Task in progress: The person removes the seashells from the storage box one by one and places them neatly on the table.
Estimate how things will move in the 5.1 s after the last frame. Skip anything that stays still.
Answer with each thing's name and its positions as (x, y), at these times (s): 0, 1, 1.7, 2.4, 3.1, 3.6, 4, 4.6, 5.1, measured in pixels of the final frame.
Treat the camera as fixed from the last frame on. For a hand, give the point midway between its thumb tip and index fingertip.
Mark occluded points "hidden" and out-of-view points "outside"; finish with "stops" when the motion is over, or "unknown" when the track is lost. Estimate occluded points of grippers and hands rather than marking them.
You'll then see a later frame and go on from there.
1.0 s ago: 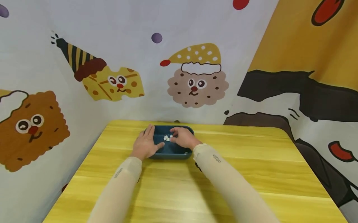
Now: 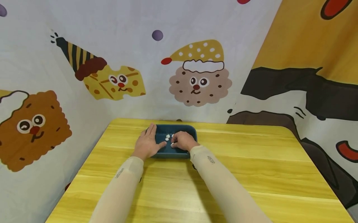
small white seashell: (173, 144) (178, 130) (236, 160) (230, 164) stops
right hand: (172, 146) (177, 130) (236, 160) (230, 164) stops

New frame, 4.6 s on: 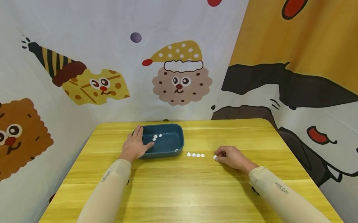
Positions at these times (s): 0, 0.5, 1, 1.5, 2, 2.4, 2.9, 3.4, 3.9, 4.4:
small white seashell: (215, 157) (215, 157) (214, 157) (211, 156) (207, 156) stops
right hand: (217, 158) (216, 159) (216, 158) (213, 157) (208, 157) (208, 153) (178, 127) (159, 135) (159, 139) (161, 142)

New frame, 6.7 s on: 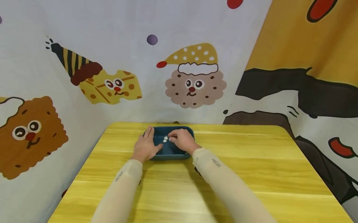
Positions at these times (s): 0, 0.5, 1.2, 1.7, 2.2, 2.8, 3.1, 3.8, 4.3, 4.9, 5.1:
small white seashell: (169, 138) (219, 144) (225, 162) stops
small white seashell: (164, 141) (164, 141) (164, 141) (164, 141) (164, 141) (164, 141) (164, 141) (164, 141) (166, 140) (168, 139) (175, 133)
right hand: (169, 138) (219, 144) (226, 163) (226, 165) (224, 164) (224, 161) (223, 145) (166, 137) (163, 143) (168, 139) (175, 134)

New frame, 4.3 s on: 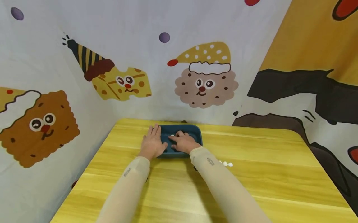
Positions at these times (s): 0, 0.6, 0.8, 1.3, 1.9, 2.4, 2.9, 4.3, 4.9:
small white seashell: (173, 139) (176, 138) (183, 133) (239, 150) (240, 165) (238, 165) (237, 165) stops
right hand: (170, 142) (175, 138) (183, 133) (237, 152) (239, 167) (240, 166) (239, 166) stops

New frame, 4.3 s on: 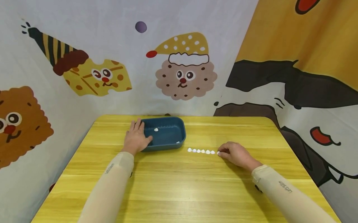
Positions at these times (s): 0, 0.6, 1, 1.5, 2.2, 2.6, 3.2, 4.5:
small white seashell: (156, 129) (156, 129) (156, 129) (156, 129) (156, 129) (156, 129) hidden (160, 138)
right hand: (220, 154) (218, 153) (209, 141) (167, 126) (156, 138) (157, 138) (156, 135) (161, 138)

